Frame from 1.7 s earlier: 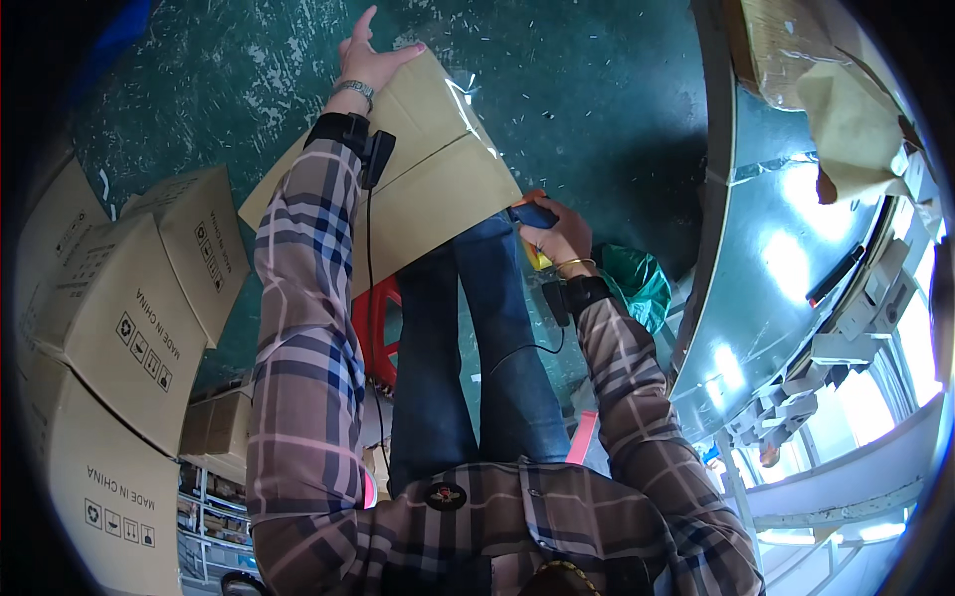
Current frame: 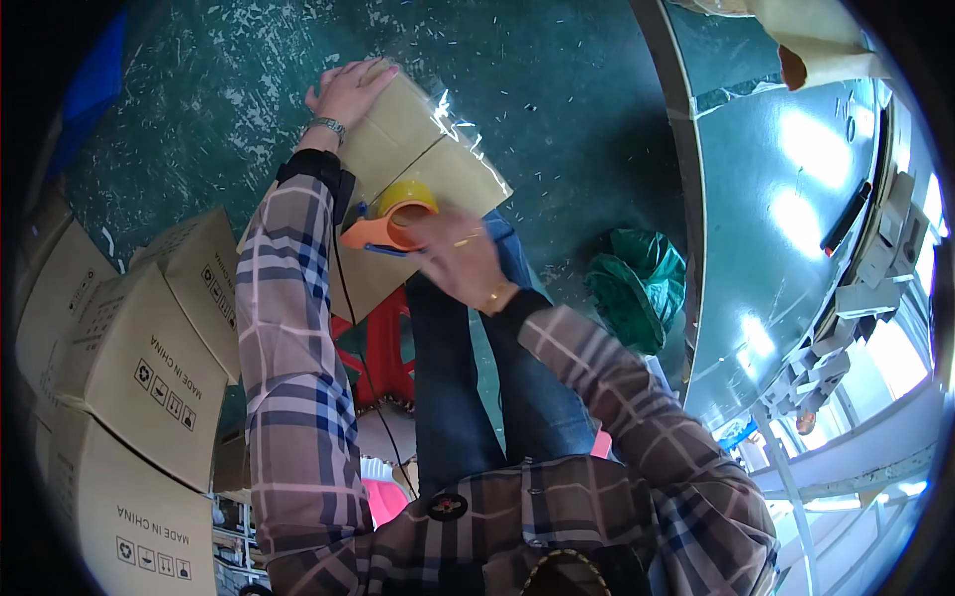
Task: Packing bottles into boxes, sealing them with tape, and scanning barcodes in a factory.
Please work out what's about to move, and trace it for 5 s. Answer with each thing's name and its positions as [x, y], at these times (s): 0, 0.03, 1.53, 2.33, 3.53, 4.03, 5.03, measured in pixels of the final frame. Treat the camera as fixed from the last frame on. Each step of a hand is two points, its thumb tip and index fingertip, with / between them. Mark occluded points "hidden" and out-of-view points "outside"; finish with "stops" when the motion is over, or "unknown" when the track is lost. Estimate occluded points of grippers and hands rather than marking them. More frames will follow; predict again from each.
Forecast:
orange and blue tape dispenser: [394, 225] [405, 211] [405, 211] [405, 211] [400, 205] [330, 397] [263, 331]
left hand: [400, 69]/[382, 56] [390, 74]/[372, 60] [422, 53]/[410, 54] [423, 44]/[413, 45] [376, 445]/[376, 438] [321, 327]/[327, 304] [254, 235]/[258, 231]
right hand: [435, 238]/[432, 202] [438, 235]/[448, 192] [522, 163]/[526, 173] [439, 96]/[446, 81] [416, 208]/[428, 182] [402, 348]/[397, 324] [310, 326]/[327, 316]

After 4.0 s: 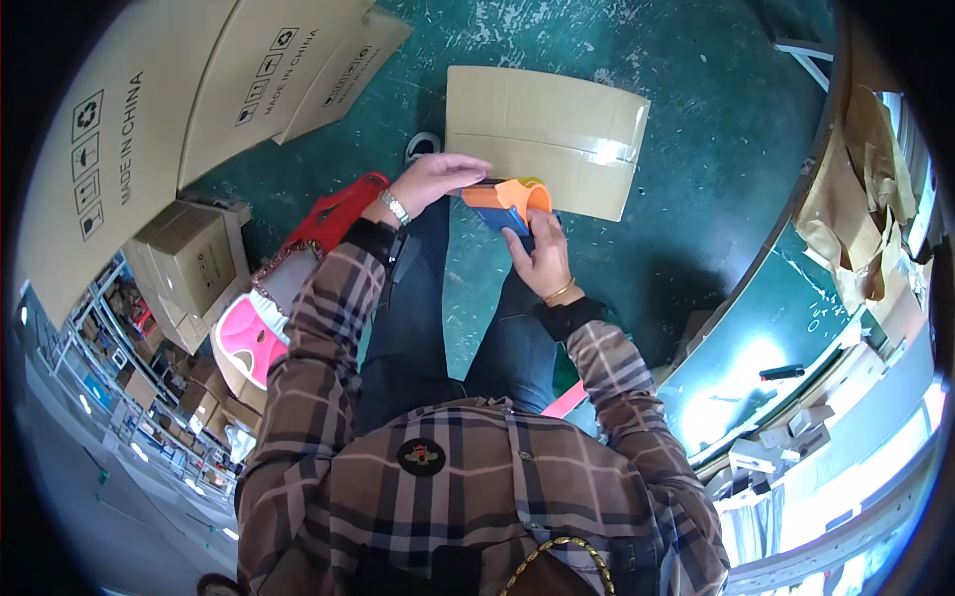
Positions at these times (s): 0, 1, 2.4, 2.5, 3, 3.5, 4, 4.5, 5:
orange and blue tape dispenser: [507, 204] [431, 131] [430, 134] [422, 166] [432, 228] [435, 218] [438, 228] [446, 225] [476, 235]
left hand: [476, 167]/[483, 160] [439, 71]/[438, 71] [449, 72]/[441, 59] [445, 70]/[438, 56] [443, 65]/[437, 48] [438, 63]/[421, 46] [449, 175]/[440, 157] [449, 179]/[443, 157] [463, 83]/[460, 91]
right hand: [509, 230]/[526, 214] [424, 161]/[439, 168] [419, 148]/[434, 163] [413, 184]/[427, 197] [426, 238]/[436, 252] [428, 225]/[438, 234] [432, 234]/[442, 242] [443, 227]/[456, 236] [473, 238]/[480, 250]

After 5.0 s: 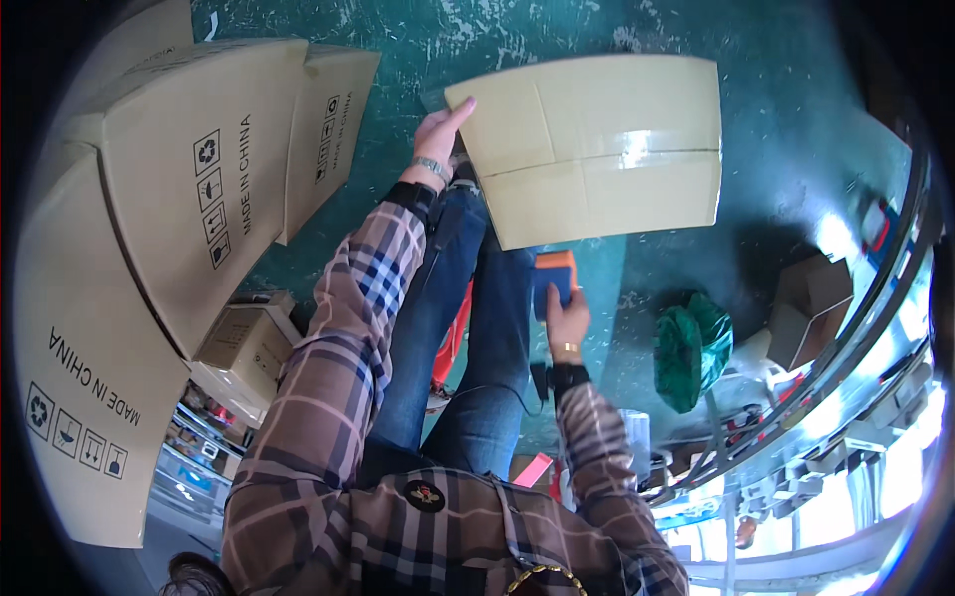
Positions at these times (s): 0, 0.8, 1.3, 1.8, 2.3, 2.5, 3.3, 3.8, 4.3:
orange and blue tape dispenser: [555, 282] [646, 161] [624, 174] [596, 190] [596, 190] [596, 190] [596, 190] [596, 190] [625, 165]
left hand: [475, 98]/[474, 108] [475, 83]/[462, 103] [491, 240]/[488, 232] [529, 236]/[516, 222] [512, 228]/[511, 223] [508, 230]/[510, 229] [511, 225]/[511, 226] [477, 187]/[465, 177] [490, 165]/[503, 165]
right hand: [551, 282]/[562, 291] [640, 193]/[667, 182] [531, 106]/[522, 67] [468, 93]/[466, 73] [453, 101]/[457, 85] [450, 105]/[456, 90] [461, 97]/[464, 84] [440, 67]/[432, 54] [651, 176]/[657, 164]

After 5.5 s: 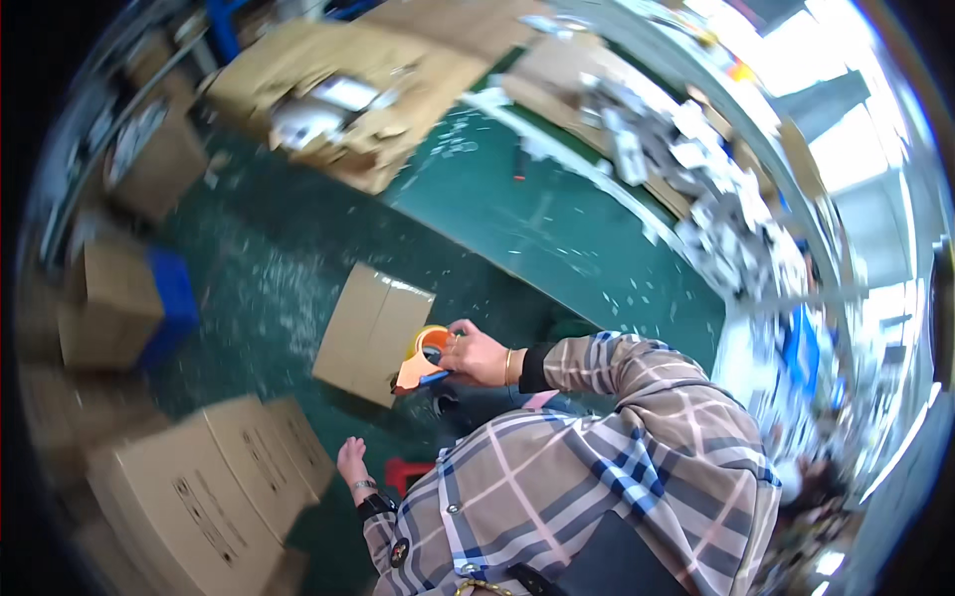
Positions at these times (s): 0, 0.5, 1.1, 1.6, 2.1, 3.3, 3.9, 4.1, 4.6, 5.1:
orange and blue tape dispenser: [424, 362] [683, 285] [739, 164] [755, 109] [780, 130] stops
black marker pen: [519, 159] [519, 159] [519, 159] [519, 159] [519, 159] [519, 159] [459, 183] [408, 293] [432, 315] [433, 369]
left hand: [349, 435]/[352, 434] [364, 405]/[364, 407] [396, 462]/[407, 473] [461, 473]/[462, 478] [445, 462]/[436, 466] [315, 409]/[310, 407] [399, 388]/[394, 382] [383, 316]/[370, 305] [376, 438]/[381, 437] [404, 455]/[408, 454]
right hand: [452, 378]/[448, 370] [666, 306]/[673, 301] [787, 150]/[791, 136] [756, 112]/[768, 106] [555, 314]/[547, 316] [521, 200]/[528, 200] [462, 200]/[466, 197] [425, 306]/[426, 296] [445, 327]/[449, 321] [442, 374]/[446, 369]

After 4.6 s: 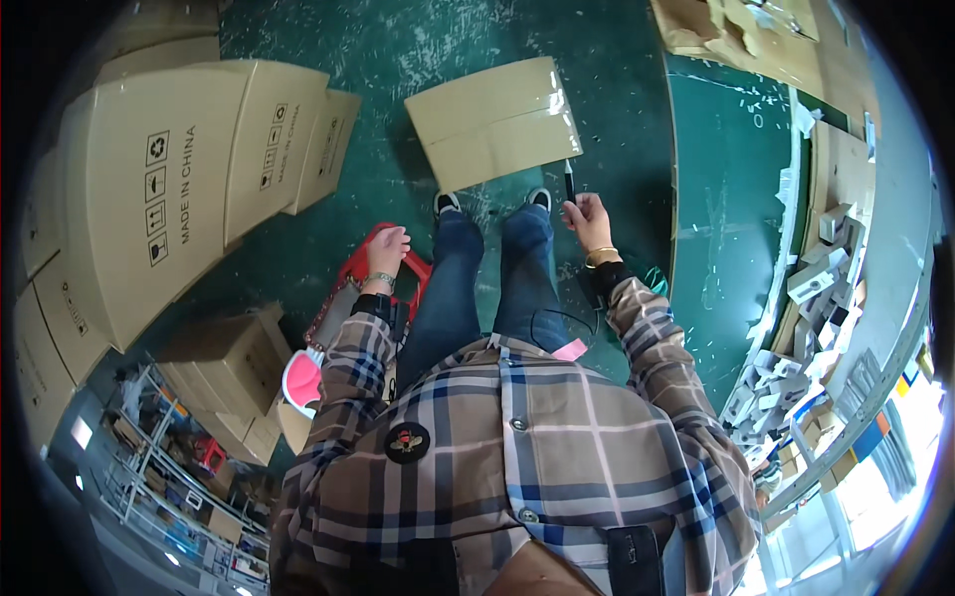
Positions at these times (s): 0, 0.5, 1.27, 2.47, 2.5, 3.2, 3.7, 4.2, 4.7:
black marker pen: [569, 182] [512, 216] [439, 169] [440, 319] [441, 318] [448, 305] [424, 301] [509, 399] [648, 400]
black marker cap: hidden hidden hidden [468, 173] [467, 173] [465, 195] [467, 248] [536, 311] [629, 305]
left hand: [401, 226]/[405, 227] [407, 257]/[411, 257] unknown
right hand: [564, 200]/[573, 198] [513, 224]/[520, 223] [443, 163]/[445, 173] [467, 191]/[463, 177] [466, 190]/[461, 175] [461, 200]/[460, 194] [458, 269]/[447, 258] [548, 367]/[543, 357] [649, 347]/[651, 334]

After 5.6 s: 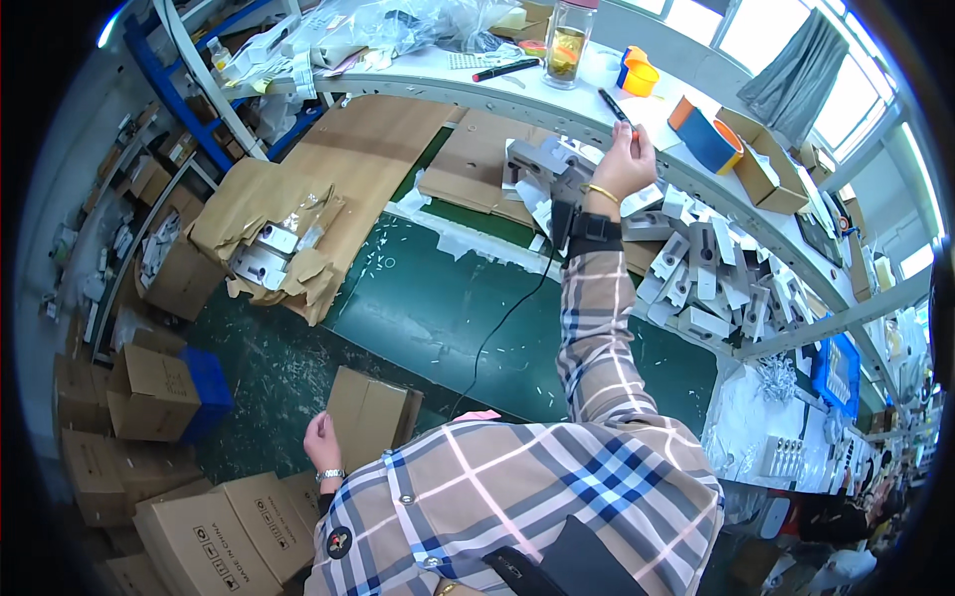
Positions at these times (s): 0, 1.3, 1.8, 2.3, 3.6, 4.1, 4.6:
open empty cardboard box: [152, 393] [152, 393] [152, 393] [152, 393] [154, 436] [183, 410] [264, 407]
left hand: [326, 416]/[325, 412] [254, 574]/[250, 567] [245, 523]/[243, 516] [184, 425]/[183, 420] [157, 415]/[160, 416] [172, 343]/[177, 348] [237, 338]/[238, 344]
right hand: [629, 125]/[634, 124] [282, 462]/[282, 460] [241, 410]/[243, 408] [195, 390]/[197, 388] [148, 335]/[150, 335] [161, 390]/[164, 390] [183, 415]/[185, 418]

